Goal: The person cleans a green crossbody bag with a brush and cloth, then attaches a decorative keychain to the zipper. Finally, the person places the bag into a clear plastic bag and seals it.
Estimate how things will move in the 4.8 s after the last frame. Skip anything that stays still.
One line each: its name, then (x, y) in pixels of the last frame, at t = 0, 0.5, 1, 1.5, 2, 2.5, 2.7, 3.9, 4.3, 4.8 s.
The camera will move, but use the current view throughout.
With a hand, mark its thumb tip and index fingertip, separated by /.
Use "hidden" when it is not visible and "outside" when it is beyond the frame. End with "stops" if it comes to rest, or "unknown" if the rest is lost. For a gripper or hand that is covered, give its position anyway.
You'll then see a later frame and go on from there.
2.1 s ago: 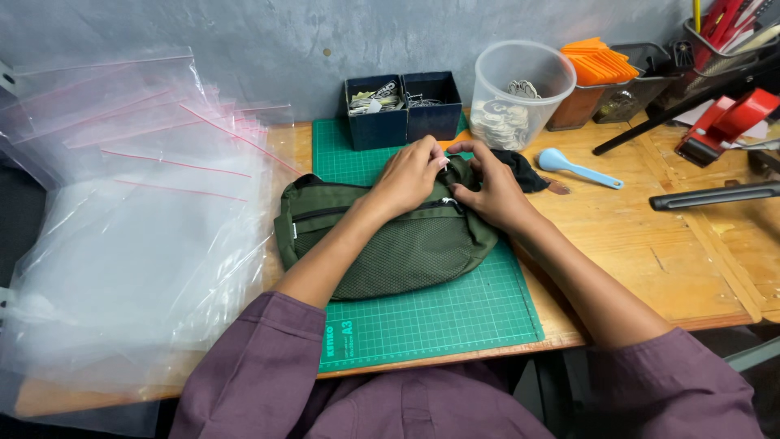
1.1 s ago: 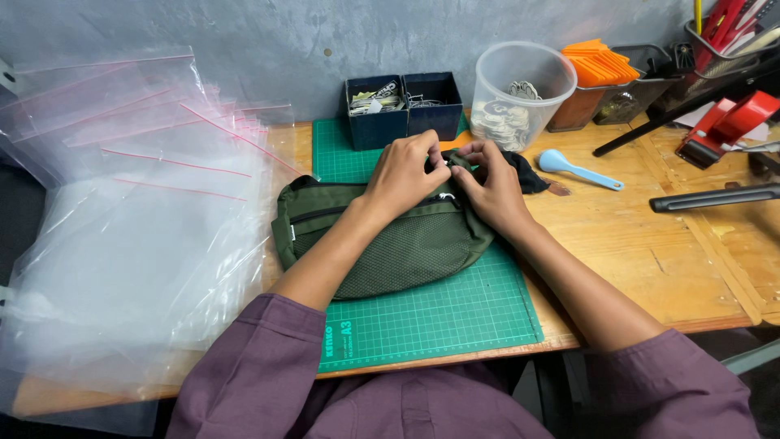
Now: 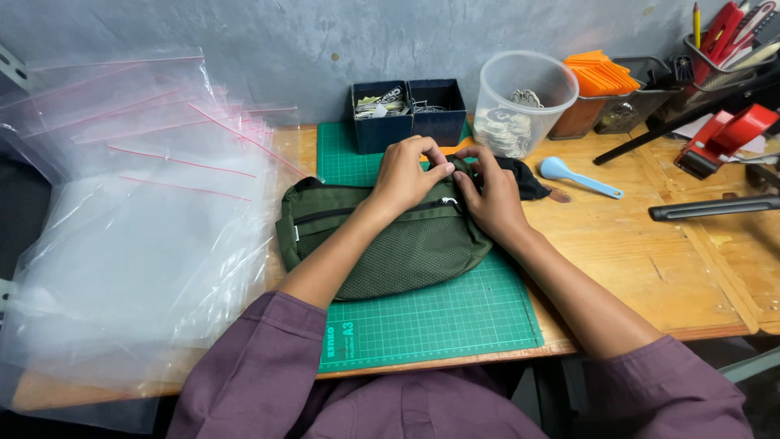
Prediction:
right hand: (461, 175)/(460, 155) (463, 167)/(460, 155) (461, 172)/(458, 159) (457, 163)/(459, 149) (455, 171)/(458, 161) (456, 167)/(464, 150) (457, 164)/(470, 150) (421, 90)/(425, 90) (411, 98)/(416, 99) (428, 50)/(439, 63)

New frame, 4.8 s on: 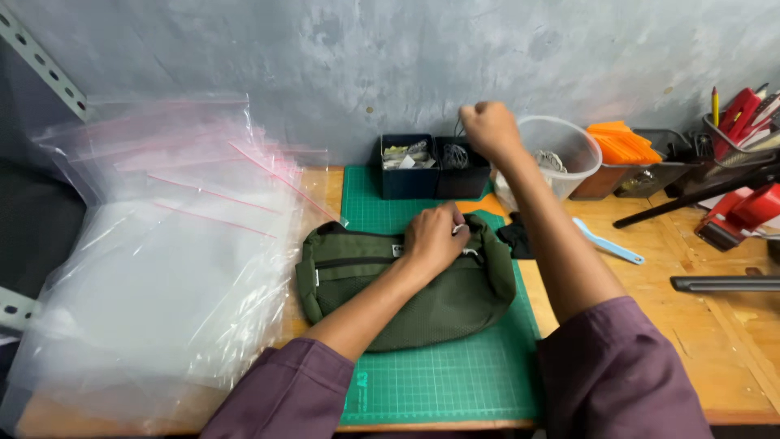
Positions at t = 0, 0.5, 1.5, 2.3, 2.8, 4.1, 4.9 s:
thin metal keychain wire: (458, 127) (494, 172) (473, 214) (475, 213) (472, 216) hidden hidden
left hand: (465, 230)/(458, 226) (466, 222)/(461, 224) (454, 216)/(459, 215) stops
right hand: (462, 108)/(470, 119) (498, 161)/(495, 167) (482, 220)/(481, 217) (484, 213)/(483, 209) (483, 219)/(485, 213) (472, 225)/(476, 223) (474, 218)/(466, 201)

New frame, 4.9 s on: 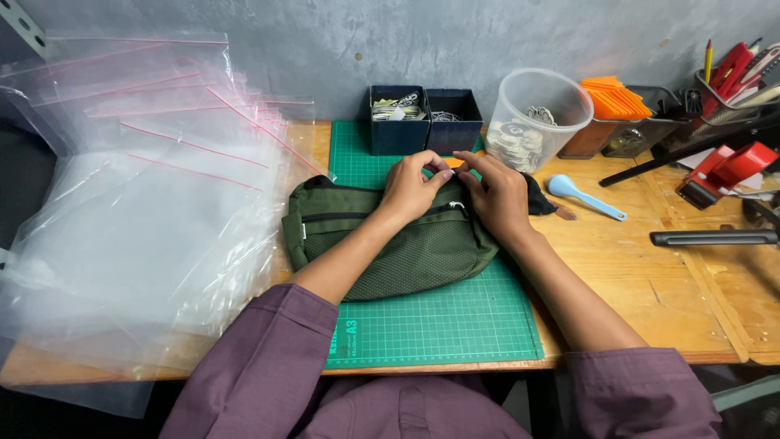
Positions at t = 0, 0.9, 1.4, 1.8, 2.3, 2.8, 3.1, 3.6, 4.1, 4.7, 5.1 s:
left hand: (446, 176)/(447, 172) (447, 179)/(448, 174) (447, 179)/(449, 175) (448, 179)/(449, 175) (448, 177)/(449, 173) (449, 177)/(450, 173) (449, 175)/(451, 173) (447, 175)/(450, 173) (447, 175)/(449, 172) (445, 174)/(443, 154) (448, 152)/(441, 131)
right hand: (463, 173)/(455, 154) (471, 167)/(470, 146) (473, 164)/(472, 154) (483, 180)/(481, 173) (469, 165)/(464, 162) (461, 175)/(462, 166) (465, 168)/(465, 168) (462, 172)/(464, 170) (458, 175)/(462, 173) (460, 175)/(459, 173) (464, 169)/(458, 149)

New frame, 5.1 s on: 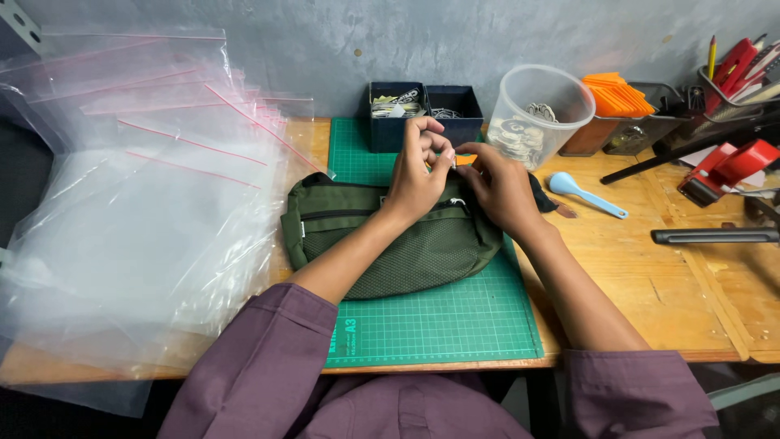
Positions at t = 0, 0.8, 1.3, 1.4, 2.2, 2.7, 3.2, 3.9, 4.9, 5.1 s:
thin metal keychain wire: (455, 165) (484, 155) (481, 169) (481, 169) (473, 159) (473, 160) (475, 171) (474, 172) (471, 149) (471, 157)
brown and white bear charm: hidden hidden hidden hidden (522, 109) (525, 179) (509, 211) (495, 225) (501, 210) (502, 206)
left hand: (448, 152)/(440, 130) (472, 169)/(470, 168) (468, 172)/(475, 167) (468, 172)/(474, 167) (462, 157)/(465, 155) (461, 154)/(465, 156) (459, 155)/(462, 155) (460, 157)/(464, 154) (469, 160)/(477, 158) (467, 170)/(472, 164)
right hand: (464, 168)/(458, 148) (496, 123)/(495, 126) (548, 96)/(545, 96) (548, 98)/(546, 95) (552, 123)/(549, 95) (521, 152)/(513, 151) (488, 190)/(489, 197) (476, 196)/(484, 197) (479, 170)/(480, 166) (480, 166)/(478, 163)

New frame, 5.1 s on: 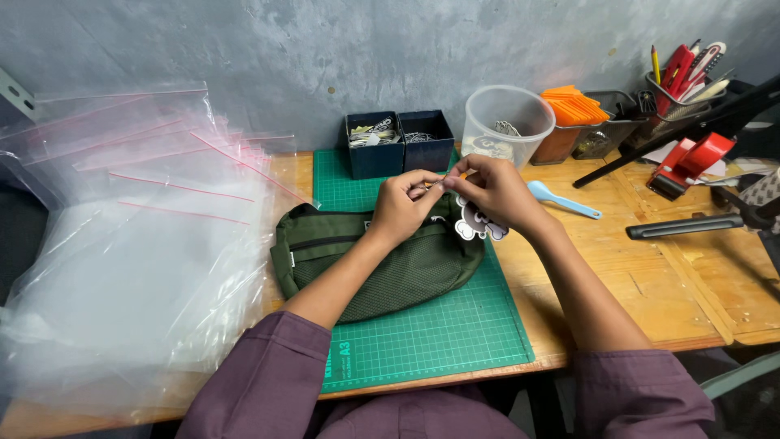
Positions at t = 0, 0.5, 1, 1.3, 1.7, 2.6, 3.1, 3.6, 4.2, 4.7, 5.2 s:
thin metal keychain wire: (444, 177) (431, 163) (427, 163) (420, 163) (436, 167) (441, 173) (433, 173) (441, 177) (437, 173) (427, 170) (420, 168)
brown and white bear charm: (478, 219) (468, 184) (455, 216) (457, 218) (470, 191) (466, 188) (465, 191) (465, 193) (462, 196) (458, 196) (455, 194)
left hand: (442, 189)/(445, 183) (435, 171)/(434, 169) (431, 170)/(431, 169) (424, 167)/(432, 170) (438, 173)/(442, 172) (441, 183)/(447, 179) stops
right hand: (453, 184)/(451, 181) (483, 180)/(464, 167) (467, 215)/(441, 204) (456, 235)/(435, 198) (463, 172)/(462, 168) (464, 168)/(461, 160) (461, 171)/(459, 165) (461, 172)/(459, 167) (454, 180)/(452, 174) (451, 180)/(451, 169) (448, 174)/(447, 163)

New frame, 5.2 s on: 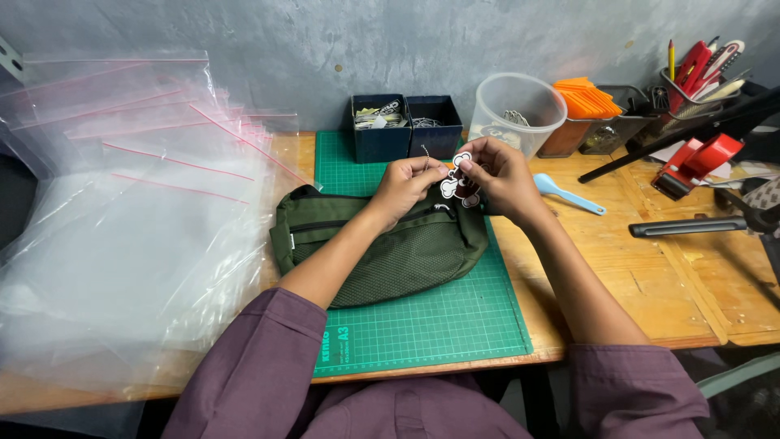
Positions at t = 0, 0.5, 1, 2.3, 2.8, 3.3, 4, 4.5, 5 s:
thin metal keychain wire: (429, 155) (433, 157) (432, 157) (439, 162) (437, 161) (438, 160) (452, 157) stops
brown and white bear charm: (463, 183) (466, 183) (467, 185) (465, 181) (460, 185) (451, 189) (449, 188) (448, 189) (441, 196)
right hand: (457, 163)/(457, 151) (459, 162)/(457, 151) (458, 166)/(456, 158) (460, 167)/(460, 151) (456, 168)/(456, 161) (452, 173)/(455, 170) (461, 156)/(461, 158) (453, 169)/(449, 156) (457, 153)/(453, 151)

